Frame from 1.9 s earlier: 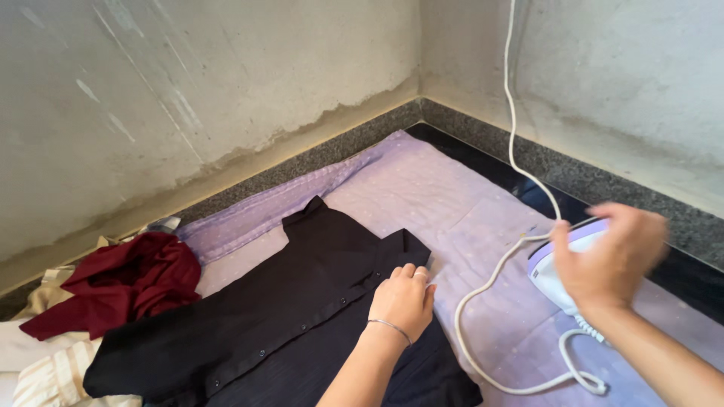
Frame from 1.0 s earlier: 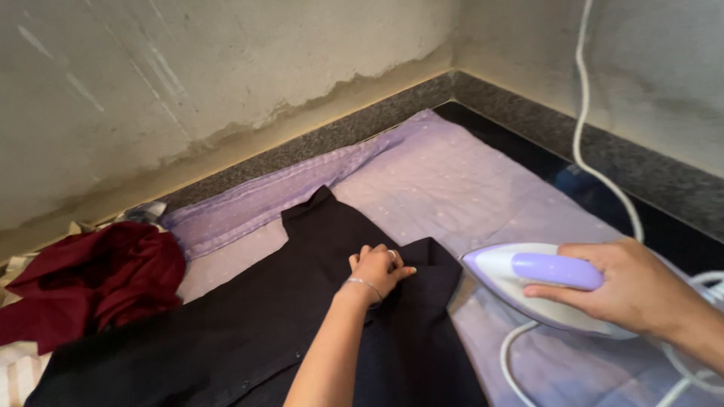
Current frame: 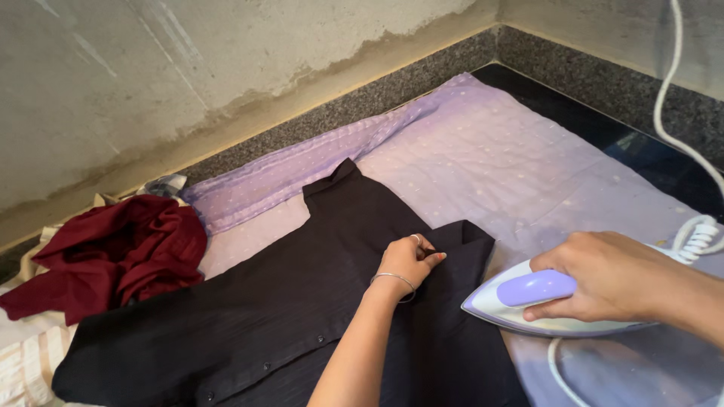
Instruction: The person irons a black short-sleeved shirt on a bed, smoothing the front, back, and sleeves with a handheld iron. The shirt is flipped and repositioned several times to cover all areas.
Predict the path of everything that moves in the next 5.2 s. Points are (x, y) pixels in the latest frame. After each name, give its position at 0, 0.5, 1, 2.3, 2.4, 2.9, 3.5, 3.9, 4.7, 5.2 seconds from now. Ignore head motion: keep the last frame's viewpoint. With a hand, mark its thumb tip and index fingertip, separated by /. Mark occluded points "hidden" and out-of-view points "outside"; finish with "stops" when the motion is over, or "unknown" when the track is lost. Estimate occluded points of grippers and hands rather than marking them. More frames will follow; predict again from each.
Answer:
white and purple iron: (549, 303) (512, 288) (485, 295) (473, 287) (501, 261) (468, 303) (585, 243) (587, 251) (580, 247) (572, 254)
left hand: (441, 257)/(429, 255) (432, 258)/(423, 259) (431, 259)/(420, 259) (428, 260)/(416, 260) (428, 260)/(417, 260) (425, 258)/(416, 258) (482, 287)/(467, 252) (449, 261)/(443, 255) (454, 245)/(449, 236) (452, 264)/(426, 242)
right hand: (532, 317)/(546, 294) (480, 300)/(481, 268) (463, 305)/(466, 276) (460, 299)/(455, 271) (473, 275)/(475, 250) (458, 313)/(463, 287) (554, 232)/(570, 218) (546, 236)/(564, 221) (537, 231)/(563, 222) (533, 240)/(555, 227)

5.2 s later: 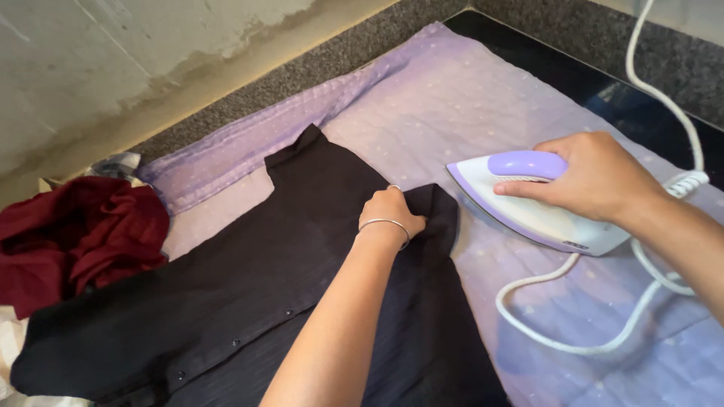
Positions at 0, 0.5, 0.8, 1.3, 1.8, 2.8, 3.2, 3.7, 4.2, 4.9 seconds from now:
white and purple iron: (537, 203) (539, 204) (540, 204) (549, 206) (550, 204) (546, 206) (551, 204) (559, 199) (546, 181) (464, 221)
left hand: (423, 224)/(396, 203) (406, 213)/(403, 198) (384, 196)/(386, 198) (431, 231)/(430, 199) (420, 221)/(415, 206) (406, 220)/(402, 207) (423, 222)/(427, 198) (408, 228)/(406, 210) (439, 241)/(446, 215) (360, 256)/(326, 217)
right hand: (498, 192)/(522, 177) (498, 192)/(524, 180) (501, 190)/(523, 172) (506, 190)/(528, 173) (507, 190)/(530, 177) (505, 190)/(525, 175) (508, 193)/(530, 175) (520, 193)/(546, 175) (512, 184)/(535, 160) (407, 205)/(443, 189)

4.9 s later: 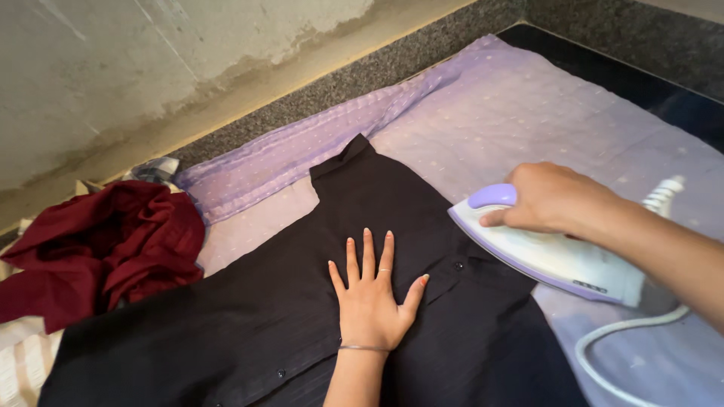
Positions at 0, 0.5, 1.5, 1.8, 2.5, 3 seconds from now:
white and purple iron: (549, 249) (525, 258) (471, 222) (504, 254) (505, 251) (464, 224)
left hand: (422, 279)/(385, 234) (421, 282)/(380, 233) (416, 285)/(376, 235) (417, 288)/(375, 237) (421, 286)/(377, 235) (414, 292)/(373, 239)
right hand: (481, 226)/(520, 212) (466, 232)/(495, 219) (417, 196)/(451, 186) (449, 227)/(477, 212) (452, 224)/(479, 210) (416, 196)/(453, 188)

